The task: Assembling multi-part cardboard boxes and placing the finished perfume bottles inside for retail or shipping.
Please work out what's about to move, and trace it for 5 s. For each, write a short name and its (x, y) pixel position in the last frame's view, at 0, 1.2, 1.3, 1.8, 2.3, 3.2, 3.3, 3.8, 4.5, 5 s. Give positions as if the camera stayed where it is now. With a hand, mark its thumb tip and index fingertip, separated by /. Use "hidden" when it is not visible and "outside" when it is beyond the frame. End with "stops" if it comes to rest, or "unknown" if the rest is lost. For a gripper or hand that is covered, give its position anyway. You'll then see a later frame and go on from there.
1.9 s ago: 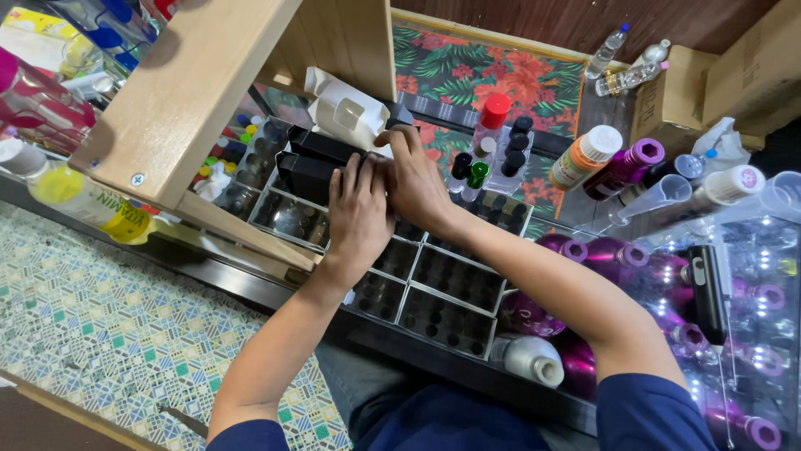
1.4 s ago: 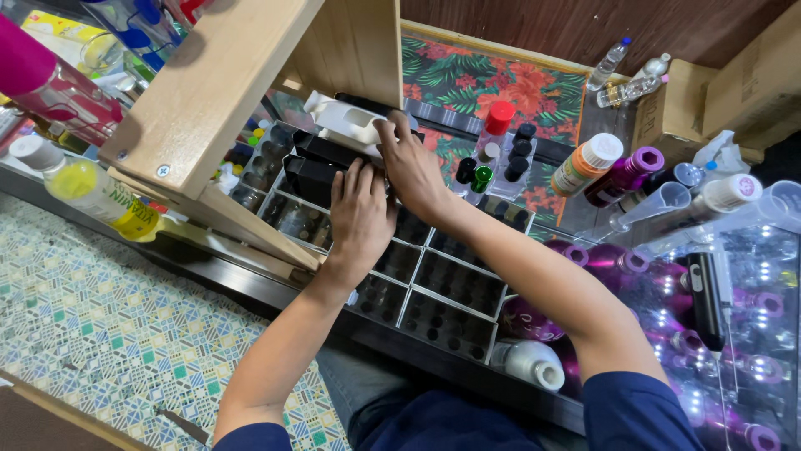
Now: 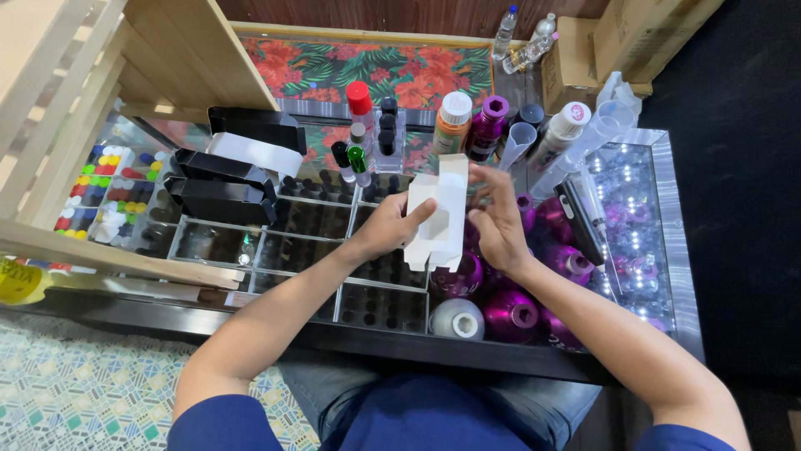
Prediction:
left hand: (439, 203)/(435, 220) (443, 221)/(440, 168) (443, 220)/(445, 176) (436, 216)/(447, 197) (431, 214)/(433, 191) (423, 225)/(440, 198) (426, 227)/(439, 200) (427, 229)/(440, 198) (430, 229)/(441, 183) (429, 235)/(442, 191)
right hand: (475, 209)/(472, 164) (440, 223)/(464, 169) (438, 222)/(464, 165) (447, 217)/(470, 188) (439, 222)/(465, 207) (446, 221)/(459, 221) (450, 219)/(460, 218) (440, 227)/(448, 210) (465, 207)/(470, 199) (463, 211)/(448, 214)

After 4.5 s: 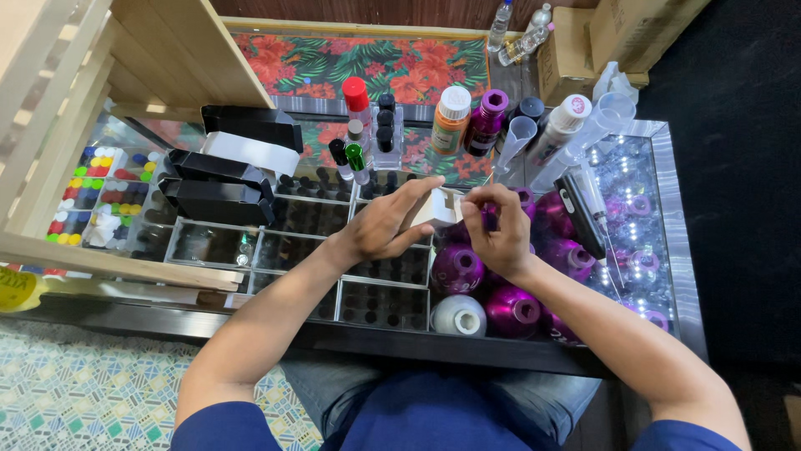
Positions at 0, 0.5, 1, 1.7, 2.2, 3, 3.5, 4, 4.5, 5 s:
white cardboard box with window: (434, 209) (435, 213) (432, 206) (431, 212) (428, 209) (430, 206) (426, 203) (426, 205) (425, 208) (380, 220)
left hand: (432, 225)/(443, 178) (432, 231)/(444, 186) (427, 224)/(437, 176) (436, 228)/(445, 184) (433, 227)/(442, 181) (429, 226)/(421, 153) (426, 229)/(424, 182) (431, 226)/(427, 183) (426, 228)/(436, 176) (379, 245)/(378, 198)
right hand: (468, 202)/(473, 193) (465, 206)/(450, 210) (458, 211)/(469, 196) (449, 215)/(448, 214) (450, 220)/(445, 212) (450, 228)/(449, 186) (447, 213)/(461, 205) (456, 219)/(448, 205) (450, 228)/(444, 186) (409, 191)/(401, 165)

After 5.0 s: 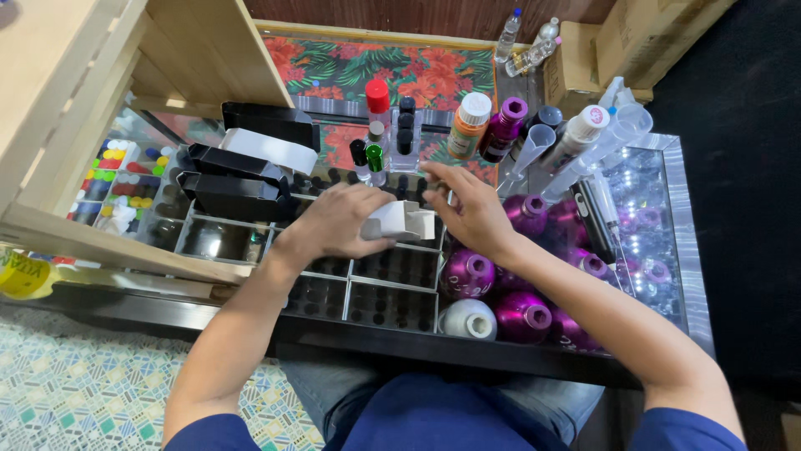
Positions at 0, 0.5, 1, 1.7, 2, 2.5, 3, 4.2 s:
white cardboard box with window: (396, 222) (375, 217) (393, 210) (468, 196) (470, 196) (471, 202) stops
green-capped perfume bottle: (376, 164) (378, 173) (454, 182) (478, 195) (467, 202) (468, 206) (472, 210) hidden
left hand: (394, 246)/(394, 201) (374, 241)/(372, 199) (391, 238)/(389, 193) (475, 230)/(464, 184) (469, 230)/(462, 183) (455, 211)/(449, 180) (466, 211)/(466, 198) (466, 212)/(466, 203)
right hand: (428, 194)/(422, 168) (379, 186)/(376, 155) (462, 184)/(485, 159) (471, 207)/(488, 189) (474, 212)/(481, 191) (496, 189)/(499, 166) (483, 201)/(479, 187) (479, 210)/(476, 205)

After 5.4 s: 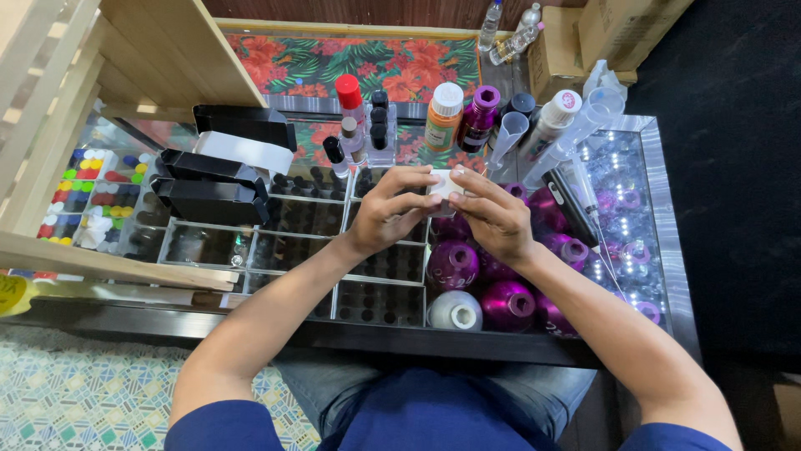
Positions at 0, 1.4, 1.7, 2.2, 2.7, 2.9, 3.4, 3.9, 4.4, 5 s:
white cardboard box with window: (443, 189) (625, 132) (622, 133) (626, 133) (632, 129) (632, 129) (624, 140) stops
white cardboard box with window: (244, 152) (244, 152) (244, 152) (244, 152) (244, 152) (244, 152) (244, 152) (244, 152) (272, 173) (410, 193)
black cardboard box: (209, 200) (209, 200) (209, 200) (209, 200) (209, 200) (209, 200) (209, 200) (209, 200) (180, 208) (204, 225)
black cardboard box: (209, 168) (209, 168) (209, 168) (209, 168) (209, 168) (209, 168) (209, 168) (209, 168) (191, 176) (214, 197)
left hand: (437, 202)/(441, 199) (602, 158)/(640, 130) (609, 166)/(637, 129) (613, 149)/(630, 141) (612, 140)/(637, 125) (615, 140)/(644, 124) (447, 206)/(447, 197) (286, 202)/(269, 179) (267, 184)/(261, 178) (403, 202)/(390, 166)
right hand: (452, 201)/(449, 200) (636, 151)/(647, 116) (631, 152)/(648, 110) (642, 142)/(640, 133) (633, 144)/(649, 125) (635, 146)/(652, 124) (471, 201)/(468, 187) (295, 195)/(265, 148) (321, 199)/(305, 184) (454, 199)/(436, 192)

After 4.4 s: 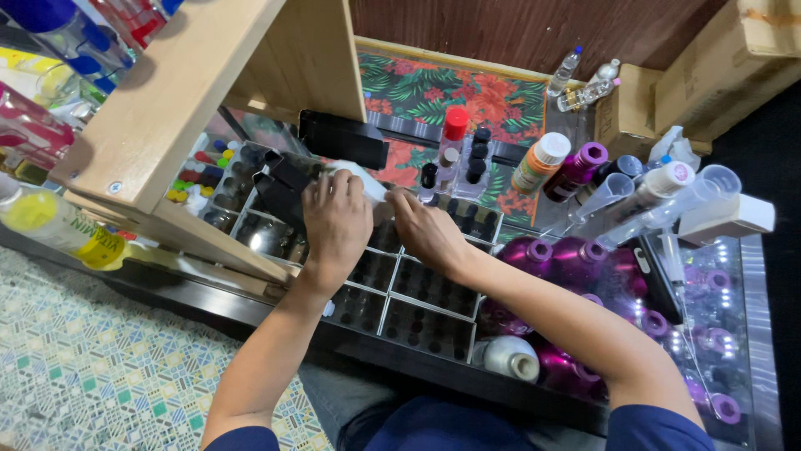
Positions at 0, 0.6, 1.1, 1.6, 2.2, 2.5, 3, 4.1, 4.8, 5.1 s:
white cardboard box with window: (360, 184) (495, 229) (494, 237) (495, 232) (499, 238) (501, 236) stops
black cardboard box: (280, 203) (307, 225) stops
black cardboard box: (295, 175) (321, 200) stops
left hand: (359, 195)/(355, 188) (499, 239)/(486, 201) (471, 188)/(484, 195) (507, 228)/(504, 213) (509, 242)/(502, 202) (513, 242)/(505, 195) (498, 247)/(520, 213) (508, 257)/(526, 227) (507, 253)/(526, 228) (506, 253)/(519, 224)
right hand: (400, 217)/(388, 199) (534, 243)/(517, 233) (522, 243)/(522, 236) (509, 252)/(526, 224) (507, 255)/(530, 204) (506, 251)/(546, 196) (534, 242)/(542, 214) (550, 240)/(537, 248) (532, 241)/(529, 241) (518, 249)/(520, 243)

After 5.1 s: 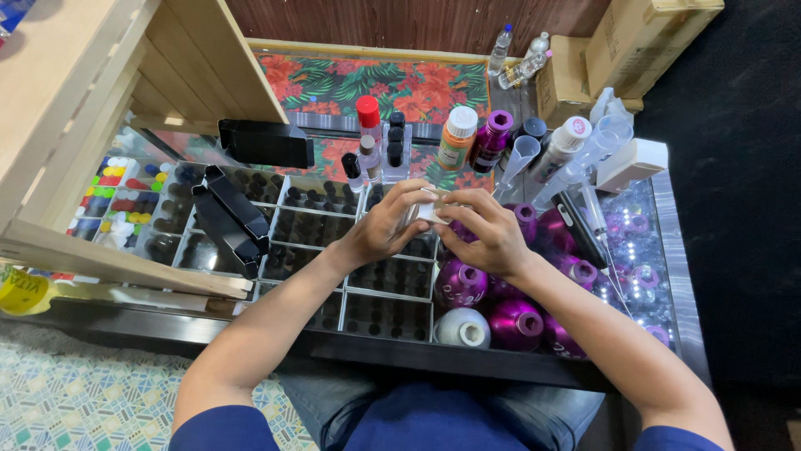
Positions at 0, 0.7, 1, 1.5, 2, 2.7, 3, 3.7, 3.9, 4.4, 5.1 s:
white cardboard box with window: (427, 209) (430, 212) (429, 214) (429, 213) (428, 212) (430, 212) (433, 210) (429, 212) (427, 212) (427, 211) (436, 226)
left hand: (430, 226)/(437, 197) (434, 230)/(440, 188) (436, 231)/(442, 189) (436, 230)/(441, 188) (434, 230)/(436, 185) (434, 229)/(436, 185) (431, 229)/(432, 185) (435, 230)/(438, 189) (435, 230)/(436, 188) (430, 229)/(430, 186) (435, 248)/(434, 197)
right hand: (437, 221)/(438, 214) (452, 209)/(443, 209) (452, 212)/(439, 214) (456, 212)/(446, 214) (443, 223)/(440, 218) (444, 226)/(443, 212) (449, 220)/(459, 197) (448, 215)/(444, 215) (445, 216)/(442, 215) (444, 226)/(440, 216) (451, 238)/(440, 207)

